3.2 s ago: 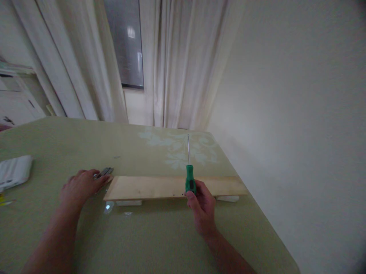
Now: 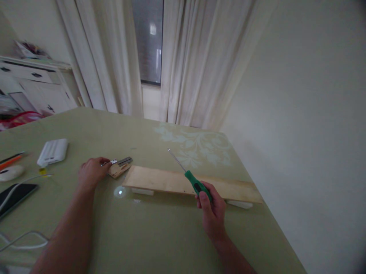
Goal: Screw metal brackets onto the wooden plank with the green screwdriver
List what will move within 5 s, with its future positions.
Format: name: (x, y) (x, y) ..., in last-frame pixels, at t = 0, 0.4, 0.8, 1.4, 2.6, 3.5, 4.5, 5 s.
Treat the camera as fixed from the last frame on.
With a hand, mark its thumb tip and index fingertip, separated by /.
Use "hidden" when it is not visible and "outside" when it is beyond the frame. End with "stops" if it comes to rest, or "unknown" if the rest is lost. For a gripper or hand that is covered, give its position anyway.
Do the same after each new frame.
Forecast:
green-handled screwdriver: (192, 179) (190, 180) (190, 179) (194, 176) (238, 159) (242, 173) (220, 195) (202, 192)
small flat metal bracket: hidden hidden hidden (109, 155) (212, 151) (207, 156) (205, 194) (191, 193)
right hand: (201, 193)/(197, 186) (201, 192)/(197, 186) (201, 191)/(197, 185) (206, 187)/(202, 182) (216, 158)/(220, 156) (217, 162)/(217, 160) (202, 196)/(209, 207) (189, 195)/(195, 204)

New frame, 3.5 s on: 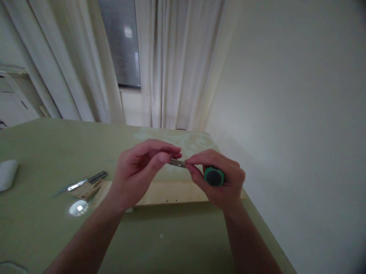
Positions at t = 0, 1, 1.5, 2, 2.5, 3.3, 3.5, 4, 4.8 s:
green-handled screwdriver: (213, 177) (201, 200) (186, 197) (200, 189) (198, 165) (193, 166) (184, 168) (179, 171) (176, 174)
small flat metal bracket: (178, 163) (185, 202) (174, 201) (174, 204) (173, 203) stops
left hand: (167, 151)/(174, 150) (183, 197)/(182, 197) (170, 209)/(172, 203) (167, 207)/(171, 204) (167, 209)/(169, 205) (161, 210)/(169, 205) (162, 208)/(168, 205) stops
right hand: (190, 168)/(188, 166) (182, 205)/(191, 215) (173, 204)/(180, 212) (184, 190)/(187, 187) (178, 158)/(191, 162) (174, 163)/(187, 162) (167, 167)/(179, 164) (162, 171)/(173, 168) (159, 175)/(170, 171)

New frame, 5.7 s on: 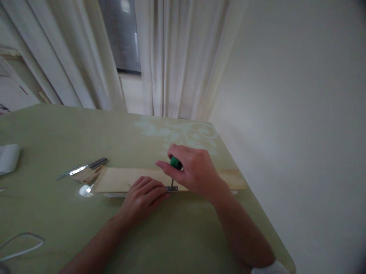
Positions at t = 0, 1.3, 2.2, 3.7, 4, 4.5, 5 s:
left hand: (167, 194)/(167, 192) (71, 174)/(69, 171) (168, 173)/(168, 174) (167, 186)/(168, 184) (167, 186)/(167, 186) (169, 190)/(167, 186) (170, 189)/(168, 188)
right hand: (157, 164)/(172, 164) (163, 170)/(175, 167) (166, 175)/(174, 167) (177, 161)/(179, 153) (177, 161)/(179, 153) (181, 161)/(167, 142) (178, 161)/(161, 145)

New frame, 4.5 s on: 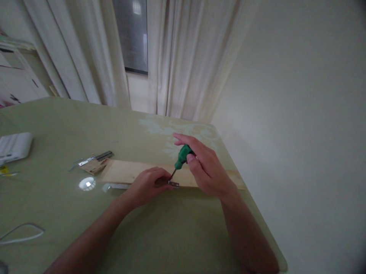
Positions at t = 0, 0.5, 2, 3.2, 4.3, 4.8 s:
green-handled screwdriver: (181, 159) (177, 159) (177, 164) (176, 163) stops
right hand: (186, 156)/(174, 137) (183, 156)/(169, 139) (178, 162)/(168, 144) (166, 167)/(183, 156) (170, 166)/(173, 152) (174, 169)/(174, 154)

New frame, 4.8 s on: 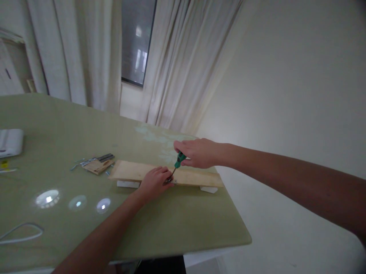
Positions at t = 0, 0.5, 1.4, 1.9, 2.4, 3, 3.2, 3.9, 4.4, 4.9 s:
right hand: (180, 164)/(179, 154) (182, 165)/(180, 155) (179, 161)/(185, 153) (180, 159)/(185, 152) (177, 158)/(183, 152) (179, 162)/(181, 151) (179, 160)/(183, 152) (177, 156)/(184, 151) (177, 161)/(183, 151) (180, 161)/(183, 151)

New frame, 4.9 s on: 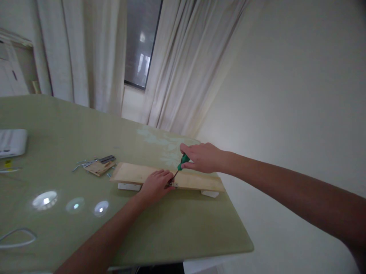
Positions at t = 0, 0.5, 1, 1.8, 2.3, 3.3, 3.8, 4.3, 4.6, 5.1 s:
right hand: (182, 164)/(185, 155) (181, 165)/(181, 156) (181, 164)/(186, 156) (178, 164)/(192, 160) (179, 170)/(185, 158) (178, 169)/(186, 162) (178, 170)/(183, 161) (179, 166)/(183, 158) (181, 167)/(184, 162) (178, 163)/(187, 161)

